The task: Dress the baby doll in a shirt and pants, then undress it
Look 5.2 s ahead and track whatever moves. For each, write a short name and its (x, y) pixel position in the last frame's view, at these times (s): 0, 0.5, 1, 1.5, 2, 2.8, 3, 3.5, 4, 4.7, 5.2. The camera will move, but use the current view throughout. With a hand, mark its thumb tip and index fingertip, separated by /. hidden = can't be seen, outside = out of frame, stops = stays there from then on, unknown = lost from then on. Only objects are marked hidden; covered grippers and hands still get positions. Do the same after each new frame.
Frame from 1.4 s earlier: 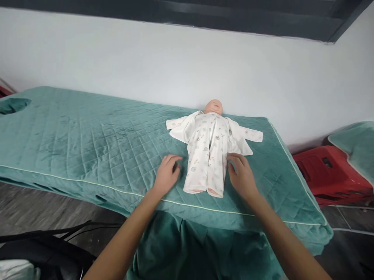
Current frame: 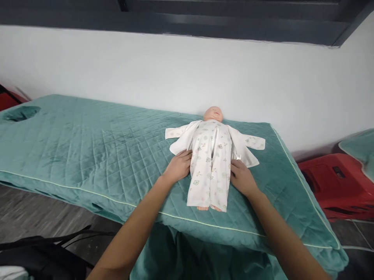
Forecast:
white patterned baby shirt: (234, 139) (233, 140) (233, 141) (233, 140) (225, 136) (209, 139) (209, 141) stops
left hand: (191, 164)/(198, 162) (187, 167)/(197, 169) (177, 150)/(173, 146) (176, 149)/(176, 149) (176, 149)/(176, 149) (198, 126)/(203, 133) (200, 122)/(201, 121) (211, 120)/(213, 121) (213, 118)/(214, 121) (212, 120)/(215, 119) (211, 124)/(215, 116)
right hand: (230, 169)/(224, 172) (231, 177)/(225, 179) (252, 151)/(252, 152) (238, 156)/(241, 159) (223, 149)/(227, 150) (220, 122)/(222, 127) (214, 123)/(219, 127) (219, 123)/(220, 126) (216, 121)/(215, 122) (215, 123)/(214, 121) (214, 124)/(214, 122)

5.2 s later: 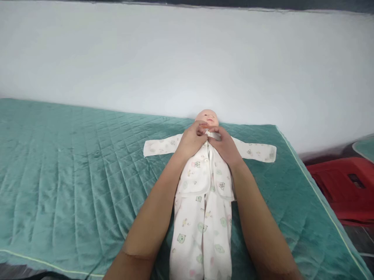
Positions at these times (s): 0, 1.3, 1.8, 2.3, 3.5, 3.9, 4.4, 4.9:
left hand: (205, 136)/(209, 125) (201, 134)/(212, 132) (199, 140)/(207, 137) (206, 147)/(208, 142) (208, 146)/(208, 144) (209, 147)/(209, 146) (206, 147)/(208, 144) (205, 147)/(208, 144)
right hand: (208, 138)/(209, 133) (216, 141)/(207, 137) (221, 154)/(216, 150) (216, 151)/(216, 149) (210, 152)/(211, 146) (208, 154)/(209, 148) (209, 154)/(210, 147) (210, 154)/(209, 144)

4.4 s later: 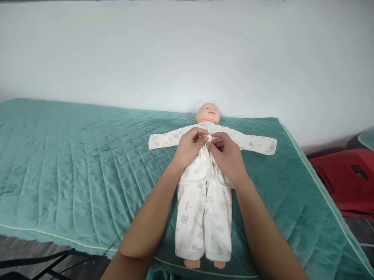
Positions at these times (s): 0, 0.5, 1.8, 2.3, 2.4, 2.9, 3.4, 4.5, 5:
left hand: (208, 138)/(209, 136) (206, 138)/(209, 136) (214, 154)/(212, 156) (214, 155)/(208, 156) (213, 155)/(208, 156) (213, 157)/(208, 155) (210, 163)/(211, 157) (202, 140)/(211, 137) (203, 140)/(213, 125)
right hand: (210, 144)/(211, 138) (211, 144)/(210, 135) (212, 150)/(220, 163) (214, 147)/(215, 161) (215, 146)/(213, 155) (216, 143)/(212, 151) (217, 146)/(216, 149) (216, 144)/(213, 140) (218, 143)/(215, 136)

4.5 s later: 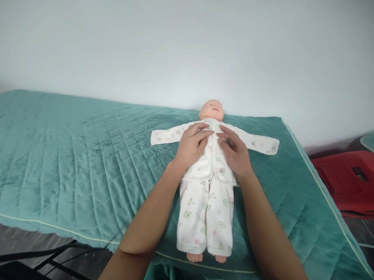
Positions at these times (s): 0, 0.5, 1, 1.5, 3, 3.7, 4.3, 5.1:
left hand: (206, 137)/(215, 134) (206, 137)/(216, 122) (206, 136)/(214, 122) (205, 135)/(214, 124) (207, 137)/(215, 134) (215, 147)/(218, 135) (160, 149)/(153, 137) (146, 144)/(149, 135)
right hand: (220, 141)/(216, 137) (222, 140)/(220, 133) (215, 136)/(212, 126) (215, 136)/(209, 128) (217, 134)/(218, 128) (217, 153)/(216, 126) (265, 158)/(270, 150) (263, 162)/(269, 152)

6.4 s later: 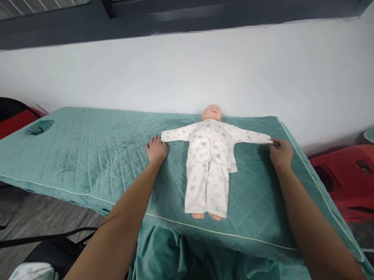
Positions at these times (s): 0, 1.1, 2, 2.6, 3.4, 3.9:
left hand: (162, 142)/(161, 137) (186, 166)/(187, 166) (190, 215)/(190, 203) (187, 217)/(189, 215) (139, 219)/(139, 214) (122, 222)/(118, 217)
right hand: (271, 143)/(270, 141) (234, 170)/(235, 163) (211, 218)/(203, 206) (211, 222)/(204, 221) (222, 220)/(218, 212) (228, 230)/(222, 218)

